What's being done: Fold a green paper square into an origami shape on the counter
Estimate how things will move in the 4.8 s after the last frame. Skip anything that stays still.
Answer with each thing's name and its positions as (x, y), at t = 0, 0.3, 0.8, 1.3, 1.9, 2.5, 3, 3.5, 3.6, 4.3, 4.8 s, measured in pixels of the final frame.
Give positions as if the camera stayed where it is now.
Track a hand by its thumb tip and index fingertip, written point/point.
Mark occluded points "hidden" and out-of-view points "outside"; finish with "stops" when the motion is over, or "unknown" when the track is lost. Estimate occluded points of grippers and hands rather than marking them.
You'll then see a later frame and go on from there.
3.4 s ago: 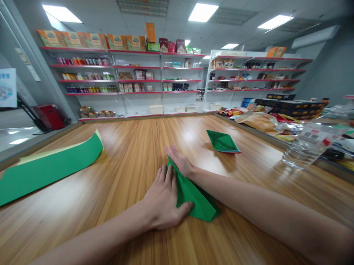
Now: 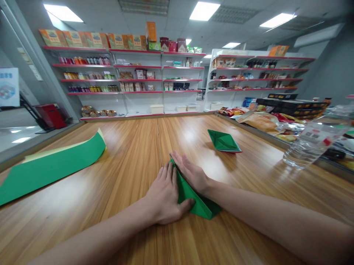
right hand: (181, 153)/(171, 152) (208, 185)/(186, 174) (200, 171)/(179, 169) unknown

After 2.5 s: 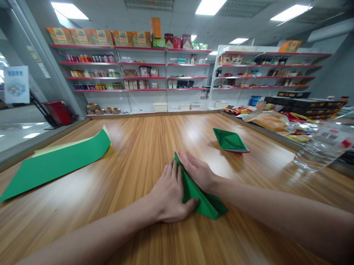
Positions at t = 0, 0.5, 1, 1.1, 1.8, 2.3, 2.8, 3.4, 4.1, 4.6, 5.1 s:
green origami paper with long flaps: (192, 191) (194, 190) (192, 188) (192, 188) (193, 190) (191, 190) (190, 189) (193, 190) (192, 188) (193, 192) (176, 172)
right hand: (185, 151)/(172, 151) (181, 142)/(171, 145) (223, 189)/(197, 177) (222, 188)/(196, 177) (177, 140)/(167, 140) (199, 161)/(183, 159) (207, 174)/(185, 170) (178, 138)/(168, 141) (223, 186)/(199, 175) (187, 151)/(176, 152) (195, 143)/(181, 154)

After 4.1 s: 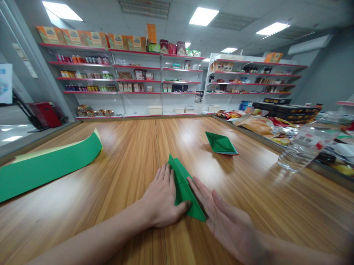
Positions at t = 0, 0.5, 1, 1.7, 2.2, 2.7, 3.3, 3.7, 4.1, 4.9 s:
green origami paper with long flaps: (184, 191) (184, 195) (169, 175) (172, 175) (171, 175) (171, 177) (166, 177) (165, 178) (166, 176) (174, 188)
left hand: (191, 204)/(175, 170) (190, 204)/(178, 167) (165, 172)/(158, 168) (162, 196)/(171, 180) (161, 194)/(171, 181) (164, 194)/(173, 182) (161, 191)/(162, 192) (163, 176)/(164, 166) (165, 176)/(162, 162) (169, 185)/(177, 169)
right hand: (211, 188)/(190, 177) (179, 154)/(169, 155) (187, 147)/(174, 157) (180, 168)/(174, 167) (177, 170)/(169, 165) (175, 172)/(165, 167) (175, 183)/(161, 174) (177, 188)/(162, 174) (188, 195)/(168, 182) (198, 221)/(181, 210)

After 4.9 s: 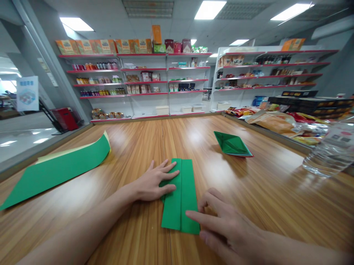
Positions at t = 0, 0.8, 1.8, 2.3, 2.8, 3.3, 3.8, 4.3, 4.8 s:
left hand: (175, 189)/(182, 172) (173, 213)/(182, 171) unknown
right hand: (206, 234)/(186, 220) (181, 225)/(182, 221) (180, 189)/(181, 188) (181, 188)/(183, 189) (183, 202)/(186, 206) (184, 188)/(186, 191) (187, 208)/(193, 209) (190, 223)/(197, 223) (186, 203)/(186, 205)

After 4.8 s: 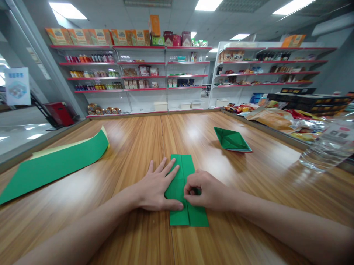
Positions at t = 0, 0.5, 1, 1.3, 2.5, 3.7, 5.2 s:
green origami paper with long flaps: (182, 190) (182, 189) (181, 190) (180, 190) (187, 213) (184, 212) (184, 211)
right hand: (187, 197)/(188, 199) (189, 210)/(189, 213) (188, 223)/(188, 226) (187, 226)/(188, 230) (193, 186)/(194, 188) (196, 175)/(196, 178) (202, 177)/(204, 181)

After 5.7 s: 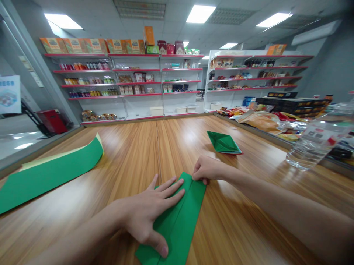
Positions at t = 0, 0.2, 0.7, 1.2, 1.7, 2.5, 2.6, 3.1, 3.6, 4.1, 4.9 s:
green origami paper with long flaps: (179, 215) (179, 215) (179, 209) (179, 213) (189, 214) (186, 204) (186, 204) (186, 201) (187, 198) (180, 196) (178, 211)
left hand: (164, 264)/(190, 190) outside/(189, 190) (176, 228)/(187, 183) (171, 188)/(176, 188) (179, 222)/(190, 214) (180, 212)/(185, 201) (180, 212)/(186, 201) (179, 213)/(188, 203) (178, 219)/(188, 206) (166, 181)/(171, 180) (175, 201)/(170, 194)
right hand: (196, 178)/(198, 182) (196, 179)/(197, 182) (190, 169)/(190, 171) (192, 177)/(185, 174) (199, 174)/(193, 176) (195, 182)/(193, 193) (194, 182)/(193, 193) (195, 179)/(191, 188) (192, 180)/(180, 166) (183, 204)/(175, 189) (180, 204)/(180, 196)

